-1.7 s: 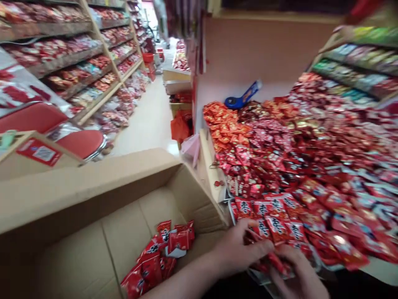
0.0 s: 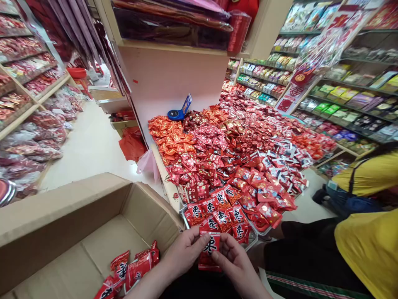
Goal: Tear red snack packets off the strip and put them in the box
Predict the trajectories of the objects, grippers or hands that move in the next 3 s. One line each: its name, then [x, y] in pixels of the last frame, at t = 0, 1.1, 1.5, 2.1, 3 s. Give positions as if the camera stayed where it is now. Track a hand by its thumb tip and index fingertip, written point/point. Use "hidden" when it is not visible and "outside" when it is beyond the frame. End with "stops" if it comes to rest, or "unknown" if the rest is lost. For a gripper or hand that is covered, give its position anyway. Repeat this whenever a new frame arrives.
red snack packet: hidden [134, 280] [132, 297] [165, 223] [199, 231]
right hand: [216, 249]/[214, 239] [153, 271]/[142, 266] [146, 295]/[139, 287] [172, 223]/[176, 220] [211, 241]/[202, 236]

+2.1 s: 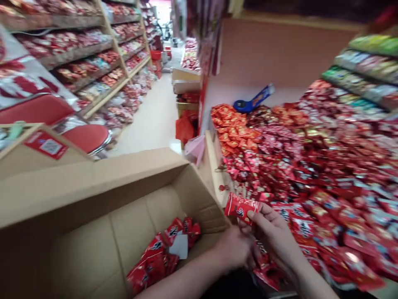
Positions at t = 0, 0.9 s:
red snack packet: [242, 208] [281, 235]
left hand: [256, 225]/[262, 244] [271, 216]/[269, 215]
right hand: [247, 211]/[246, 209] [285, 251]/[279, 240]

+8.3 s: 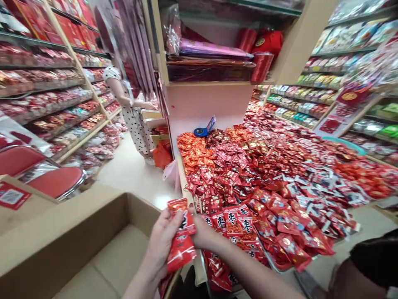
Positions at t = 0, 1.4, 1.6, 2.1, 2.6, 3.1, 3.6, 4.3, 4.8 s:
strip of red snack packets: [180, 233] [206, 244] [202, 237] [198, 230] [204, 224] [219, 234] [217, 241] [215, 245] [225, 256]
red snack packet: hidden [256, 227] [251, 224] [243, 216] [246, 215] stops
left hand: [184, 210]/[184, 204] [210, 234]/[204, 220] [206, 232]/[196, 221] [197, 229]/[193, 220] [205, 227]/[198, 215] [219, 236]/[214, 229] [216, 230]/[211, 221] [224, 245]/[220, 235] [219, 231]/[213, 229]
right hand: [176, 235]/[179, 236] [261, 225]/[262, 226] [256, 221]/[257, 223] [247, 212]/[251, 218] [248, 213]/[251, 217] [229, 228]/[231, 233] [227, 255]/[221, 259] [221, 254]/[226, 258] [228, 255]/[229, 248]

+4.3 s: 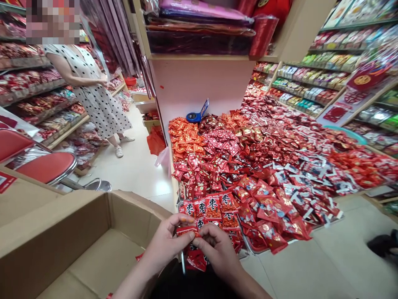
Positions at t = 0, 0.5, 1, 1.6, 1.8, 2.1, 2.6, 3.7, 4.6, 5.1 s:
strip of red snack packets: [188, 232] [196, 243] hidden hidden hidden hidden hidden hidden hidden hidden
red snack packet: hidden hidden hidden hidden hidden hidden [137, 270] [137, 270] [137, 270] [149, 258]
left hand: [195, 232]/[193, 223] [193, 219]/[188, 217] [190, 222]/[188, 221] [189, 224]/[187, 223] [184, 220]/[184, 217] [186, 225]/[188, 209] [192, 230]/[195, 210] [196, 212]/[199, 210] [213, 257]/[210, 266] unknown
right hand: [194, 241]/[198, 244] [199, 242]/[203, 235] [245, 247]/[232, 246] [233, 247]/[225, 252] [228, 231]/[220, 229] [228, 196]/[222, 195] [218, 189]/[211, 188] [212, 234]/[201, 227] [217, 217]/[211, 211] [141, 296]/outside

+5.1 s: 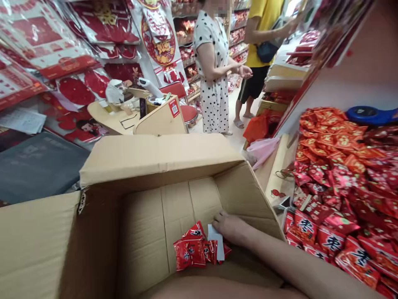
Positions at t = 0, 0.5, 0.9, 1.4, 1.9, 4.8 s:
red snack packet: [280, 223] [326, 231] [380, 289] [382, 280] [376, 270] hidden
white paper slip: [216, 239] [216, 239] [216, 239] [216, 239] [216, 239] [249, 186]
right hand: [223, 228]/[217, 229] [323, 231]/[313, 230] outside/[360, 276] outside/[391, 297] outside [245, 194]/[243, 176]

